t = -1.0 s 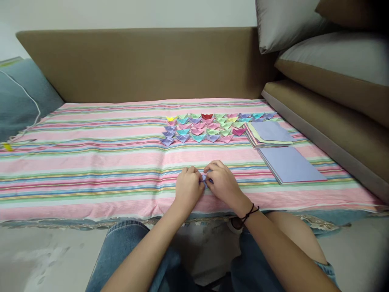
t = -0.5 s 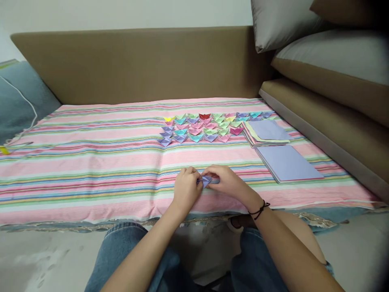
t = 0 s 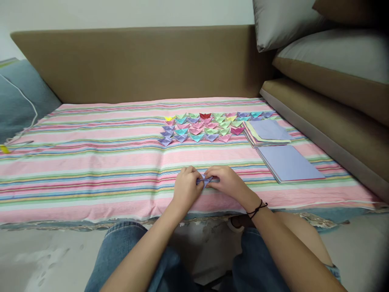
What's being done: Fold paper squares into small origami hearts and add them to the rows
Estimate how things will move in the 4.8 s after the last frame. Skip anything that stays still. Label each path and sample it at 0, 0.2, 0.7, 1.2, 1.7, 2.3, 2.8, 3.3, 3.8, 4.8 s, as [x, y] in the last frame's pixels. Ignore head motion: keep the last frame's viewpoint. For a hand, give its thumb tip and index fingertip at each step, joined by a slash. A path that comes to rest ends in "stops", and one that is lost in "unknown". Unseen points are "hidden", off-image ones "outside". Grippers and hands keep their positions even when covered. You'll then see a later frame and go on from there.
small folded lavender paper: [206, 180] [205, 179] [203, 179] [204, 178] [203, 178] [203, 175] [203, 175] [203, 176] [203, 176] [203, 168]
left hand: [200, 181]/[202, 181] [204, 183]/[204, 180] [201, 185]/[199, 183] [203, 182]/[203, 181] [202, 183]/[204, 180] [202, 184]/[204, 177] [201, 183]/[204, 179] [200, 179]/[204, 180] [202, 183]/[206, 179] [201, 176]/[199, 163]
right hand: [206, 184]/[204, 183] [205, 184]/[204, 182] [208, 181]/[205, 182] [207, 183]/[204, 180] [209, 180]/[204, 181] [207, 178]/[204, 180] [207, 179]/[204, 182] [206, 178]/[204, 183] [206, 177]/[204, 181] [206, 168]/[207, 171]

